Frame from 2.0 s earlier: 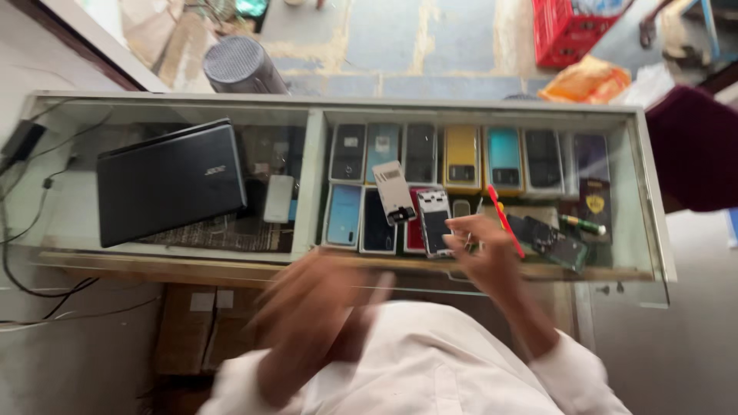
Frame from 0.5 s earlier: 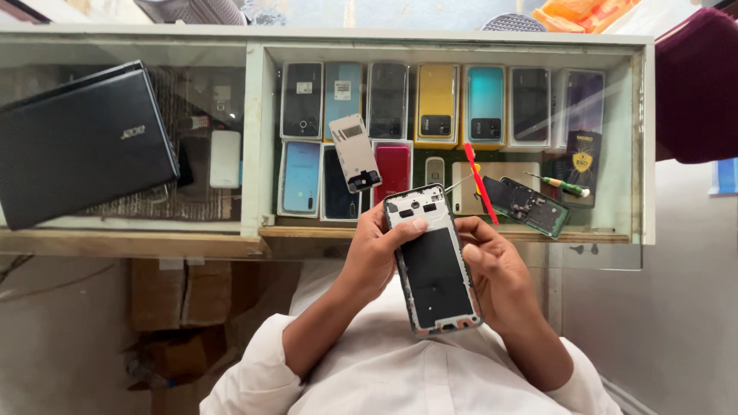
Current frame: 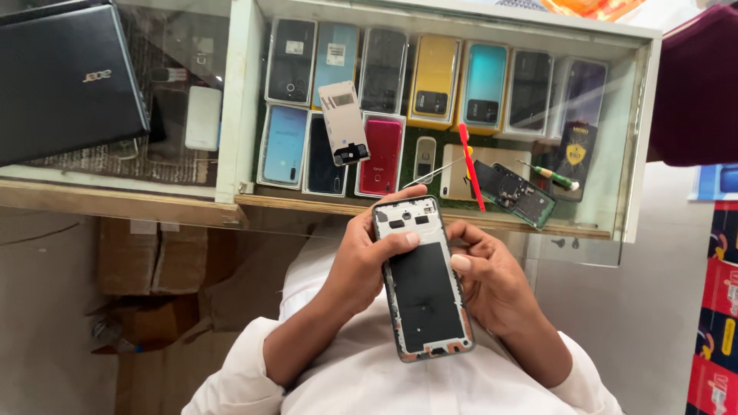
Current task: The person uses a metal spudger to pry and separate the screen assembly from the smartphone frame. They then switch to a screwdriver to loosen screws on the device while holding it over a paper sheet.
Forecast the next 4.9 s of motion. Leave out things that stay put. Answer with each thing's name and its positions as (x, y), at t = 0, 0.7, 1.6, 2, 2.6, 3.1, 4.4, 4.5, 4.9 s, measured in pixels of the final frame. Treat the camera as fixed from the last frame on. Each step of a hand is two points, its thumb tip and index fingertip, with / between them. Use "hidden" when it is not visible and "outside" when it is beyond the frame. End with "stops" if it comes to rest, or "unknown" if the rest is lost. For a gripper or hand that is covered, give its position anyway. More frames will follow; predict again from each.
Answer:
disassembled smartphone frame: (422, 278) (353, 255) (348, 278) (410, 268) (447, 261) (456, 262) (404, 223) (400, 225) (326, 241)
thin metal prying tool: (428, 175) (420, 171) (474, 163) (501, 189) (557, 181) (565, 220) (468, 229) (475, 225) (497, 186)
left hand: (409, 238)/(419, 202) (354, 233)/(362, 224) (335, 225)/(347, 207) (390, 223)/(398, 204) (415, 216)/(419, 192) (428, 222)/(432, 204) (402, 209)/(400, 219) (394, 213)/(392, 218) (309, 232)/(310, 226)
right hand: (460, 257)/(445, 238) (419, 167)/(436, 187) (454, 173)/(457, 168) (481, 193)/(476, 186) (515, 186)/(516, 180) (514, 211)/(517, 213) (450, 221)/(452, 221) (464, 216)/(459, 215) (492, 193)/(483, 189)

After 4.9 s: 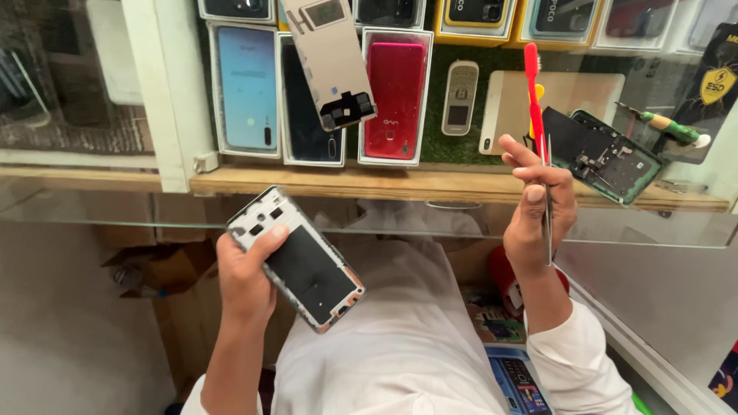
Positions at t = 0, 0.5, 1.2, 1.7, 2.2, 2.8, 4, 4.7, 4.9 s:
disassembled smartphone frame: (296, 259) (304, 253) (391, 199) (393, 189) (395, 188) stops
thin metal prying tool: (549, 199) (521, 156) (519, 244) (463, 246) (456, 254) (454, 257) (456, 252) (449, 239) (452, 246)
left hand: (278, 232)/(281, 219) (289, 228)/(294, 223) (389, 175)/(389, 175) (392, 165)/(392, 170) (401, 173)/(396, 167) (402, 170)/(396, 168) (405, 168)/(399, 163) stops
right hand: (537, 191)/(522, 172) (494, 140)/(492, 127) (534, 243)/(497, 209) (440, 222)/(447, 214) (438, 225)/(440, 219) (438, 222)/(441, 221) (436, 214)/(439, 214) (432, 206)/(437, 206) (431, 206)/(436, 209)

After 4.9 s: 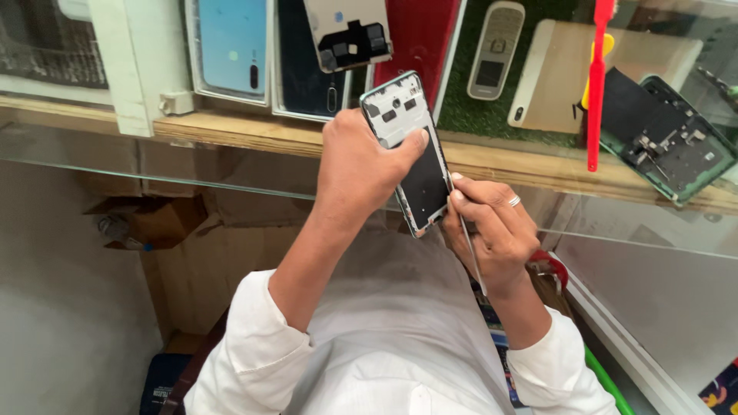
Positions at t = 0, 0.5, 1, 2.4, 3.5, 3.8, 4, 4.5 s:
thin metal prying tool: (468, 239) (461, 223) (458, 215) (455, 203) (450, 189) (455, 189) (453, 180) (442, 163)
left hand: (419, 133)/(408, 126) (419, 129)/(409, 126) (418, 130)/(409, 128) (419, 127)/(409, 128) (417, 123)/(401, 126) (416, 122)/(400, 127) (410, 110)/(398, 124) (406, 101)/(392, 123)
right hand: (448, 187)/(454, 192) (444, 177)/(451, 180) (442, 172)/(449, 171) (437, 158)/(445, 155) (431, 139)/(439, 139) (429, 141)/(437, 136) (428, 133)/(436, 127) (422, 127)/(432, 122)

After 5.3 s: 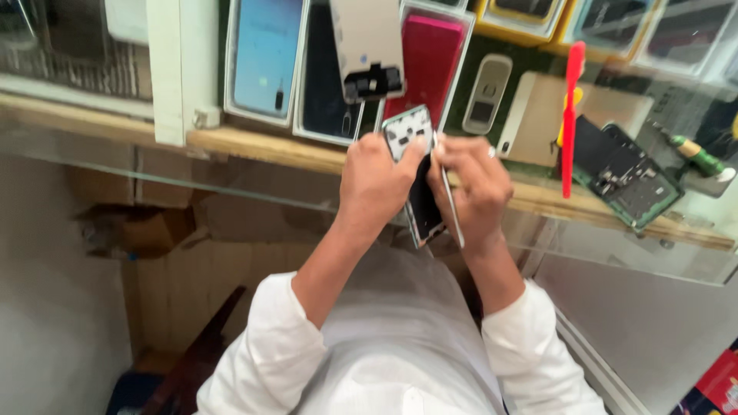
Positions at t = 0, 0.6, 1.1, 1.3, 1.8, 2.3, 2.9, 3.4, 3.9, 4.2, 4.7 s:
thin metal prying tool: (450, 195) (449, 188) (448, 178) (445, 169) (446, 171) (461, 159) (459, 157) (477, 151) (455, 168) (448, 171) (463, 135)
right hand: (432, 153)/(440, 150) (432, 143)/(438, 144) (429, 137)/(434, 136) (426, 134)/(433, 133) (426, 134)/(434, 132) (430, 126)/(436, 123) (430, 126)/(435, 122) (438, 126)/(439, 124) (430, 136)/(434, 133) (425, 137)/(429, 131) (430, 111)/(432, 107)

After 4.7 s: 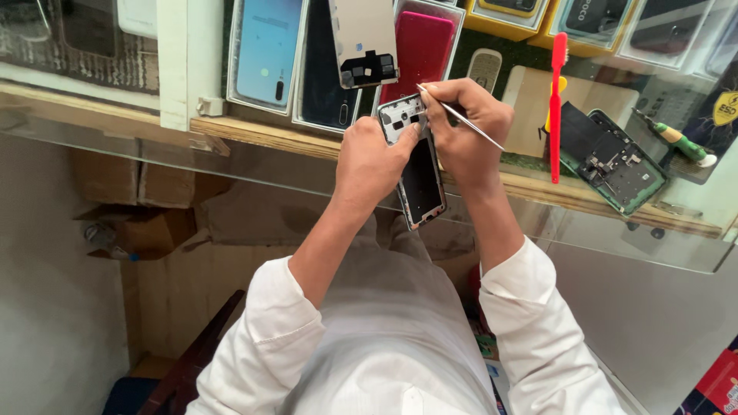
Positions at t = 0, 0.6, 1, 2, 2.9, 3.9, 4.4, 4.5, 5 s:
thin metal prying tool: (460, 118) (463, 128) (462, 130) (470, 133) (478, 116) (473, 140) (475, 154) (471, 159) (486, 160)
right hand: (428, 94)/(430, 90) (431, 103)/(435, 105) (429, 104)/(432, 104) (430, 110)/(432, 109) (432, 103)/(434, 106) (430, 116)/(435, 119) (434, 133)/(437, 133) (433, 134)/(436, 132) (441, 139)/(443, 142)

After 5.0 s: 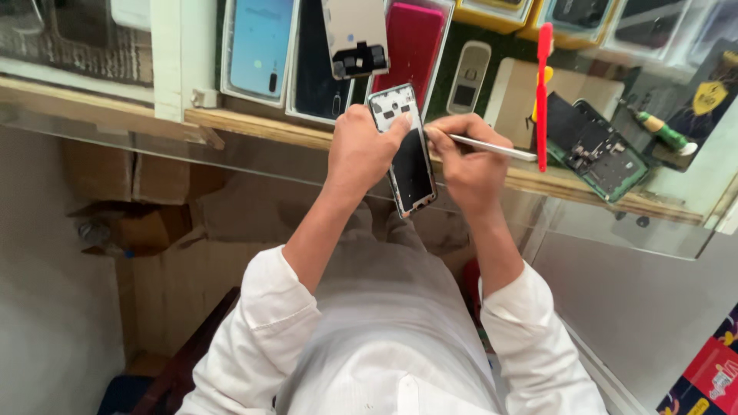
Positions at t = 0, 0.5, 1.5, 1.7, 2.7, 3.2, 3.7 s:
disassembled smartphone frame: (404, 151) (454, 272) (390, 322) (349, 355) (412, 361) outside outside
thin metal prying tool: (481, 144) (714, 289) (472, 107) (463, 88) (435, 163) hidden hidden
left hand: (406, 117)/(383, 129) (451, 221)/(434, 200) (392, 274)/(396, 277) (358, 304)/(364, 297) (434, 366)/(400, 337) outside outside
right hand: (438, 127)/(440, 131) (588, 237)/(570, 241) (455, 121)/(474, 98) (459, 96)/(470, 79) (454, 373)/(458, 344) outside outside

